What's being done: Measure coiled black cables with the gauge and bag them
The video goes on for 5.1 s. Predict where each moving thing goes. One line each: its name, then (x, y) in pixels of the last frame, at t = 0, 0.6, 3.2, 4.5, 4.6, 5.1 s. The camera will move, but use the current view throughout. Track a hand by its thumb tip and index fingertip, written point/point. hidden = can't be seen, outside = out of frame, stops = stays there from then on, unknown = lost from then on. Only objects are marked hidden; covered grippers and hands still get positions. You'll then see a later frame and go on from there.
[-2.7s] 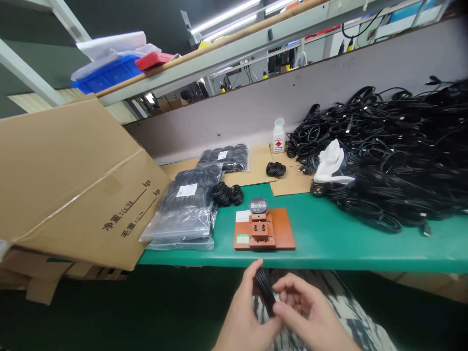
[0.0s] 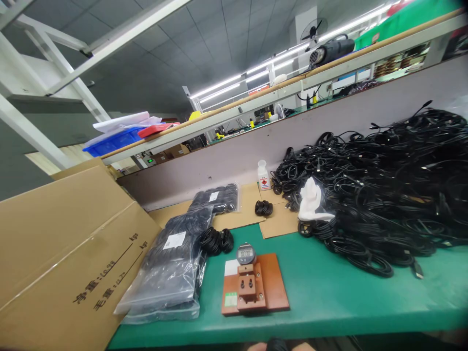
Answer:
coiled black cable: hidden outside outside (242, 343) (243, 340) (241, 333)

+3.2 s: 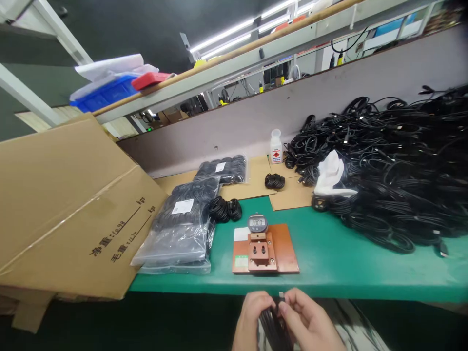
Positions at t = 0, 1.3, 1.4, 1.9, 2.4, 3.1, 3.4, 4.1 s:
coiled black cable: (274, 327) (254, 298) (254, 296) (252, 290) (251, 287) (254, 284) stops
right hand: (278, 300)/(285, 316) (270, 296)/(263, 293) (269, 291)/(263, 289) (269, 285)/(259, 277) (269, 284)/(258, 273) (268, 281)/(259, 272) stops

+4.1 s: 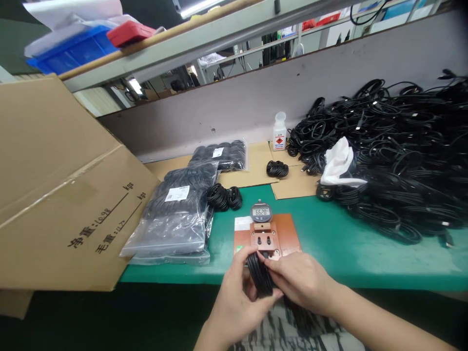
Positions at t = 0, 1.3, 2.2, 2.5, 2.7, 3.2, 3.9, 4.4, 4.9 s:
coiled black cable: (260, 275) (259, 276) (290, 339) (289, 347) (290, 348) (284, 336) (235, 193) (233, 199) (233, 199)
left hand: (276, 291)/(257, 252) (275, 293)/(258, 251) outside/(273, 296) outside/(273, 289) outside/(273, 284) outside/(275, 283) (242, 204)/(237, 181) (250, 187)/(246, 169) (274, 168)/(271, 166)
right hand: (273, 274)/(262, 264) (274, 273)/(262, 262) (296, 318)/(295, 331) (303, 337)/(287, 335) (299, 330)/(294, 338) (308, 307)/(314, 317) (329, 239)/(333, 251) (326, 237)/(330, 250) (326, 230)/(329, 246)

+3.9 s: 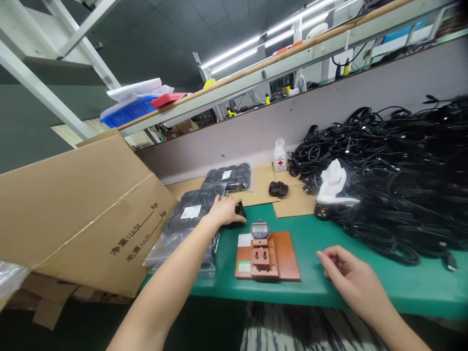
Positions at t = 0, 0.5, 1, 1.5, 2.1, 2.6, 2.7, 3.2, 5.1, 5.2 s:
coiled black cable: (274, 188) (274, 188) (275, 187) (247, 233) (278, 330) (278, 339) (278, 337) (276, 335) (268, 318) (268, 313)
left hand: (246, 222)/(242, 201) (252, 206)/(249, 190) (275, 189)/(273, 187) (250, 245)/(252, 235) (272, 334)/(280, 324) (271, 332)/(276, 322) (273, 337)/(280, 325) (280, 344)/(283, 334) (286, 347)/(254, 283) (284, 346)/(258, 282)
right hand: (319, 255)/(326, 269) (317, 253)/(324, 268) (316, 247)/(321, 263) (314, 256)/(321, 267) (281, 327)/(283, 330) (281, 327)/(283, 327) (281, 328)/(282, 326) (284, 335)/(281, 340) (264, 292)/(276, 315) (263, 289)/(274, 311)

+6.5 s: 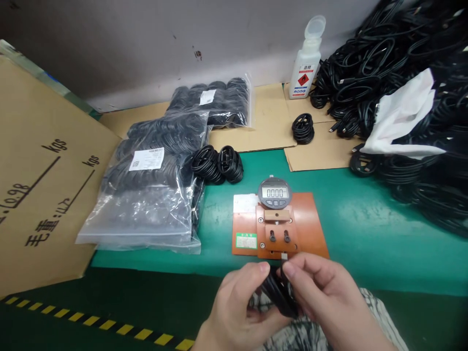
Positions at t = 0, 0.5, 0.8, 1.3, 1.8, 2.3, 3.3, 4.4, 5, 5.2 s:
coiled black cable: (279, 292) (278, 281) (278, 276) (278, 276) (277, 276) (282, 295) (305, 343) (290, 338) (286, 340) (282, 338)
left hand: (288, 312)/(268, 267) (285, 302)/(264, 255) (287, 297)/(264, 250) (289, 297)/(264, 249) (291, 300)/(264, 249) (296, 322)/(271, 258) outside/(290, 293) (294, 340)/(285, 300) (293, 340)/(293, 327) (285, 325)/(286, 318)
right hand: (281, 261)/(295, 295) (280, 257)/(293, 292) (280, 257)/(294, 292) (278, 255)/(292, 289) (278, 256)/(288, 287) (281, 273)/(286, 304) outside outside/(301, 349) outside/(299, 343) (310, 338)/(295, 325)

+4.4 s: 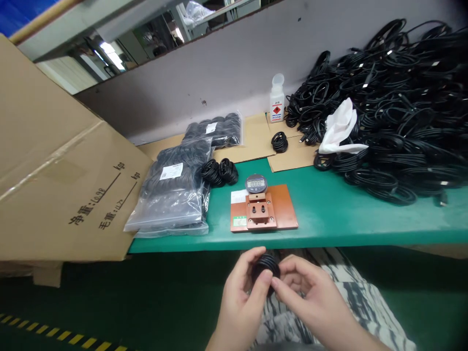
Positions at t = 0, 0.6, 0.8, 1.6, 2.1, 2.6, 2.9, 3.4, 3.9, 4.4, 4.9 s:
coiled black cable: (265, 270) (262, 269) (260, 270) (262, 273) (260, 261) (258, 247) (258, 244) (256, 241) stops
left hand: (266, 268)/(265, 252) (265, 266)/(268, 264) (262, 262)/(265, 262) (263, 290)/(262, 262) (269, 282)/(263, 254) (268, 265)/(258, 236) (263, 259)/(258, 232) (262, 251)/(257, 232) (261, 246)/(257, 230) stops
right hand: (272, 275)/(275, 280) (271, 272)/(272, 274) (274, 261)/(271, 265) (266, 253)/(271, 268) (258, 249)/(267, 271) (262, 227)/(273, 250) (259, 223)/(273, 247) (257, 222)/(267, 245) (257, 218)/(269, 244) stops

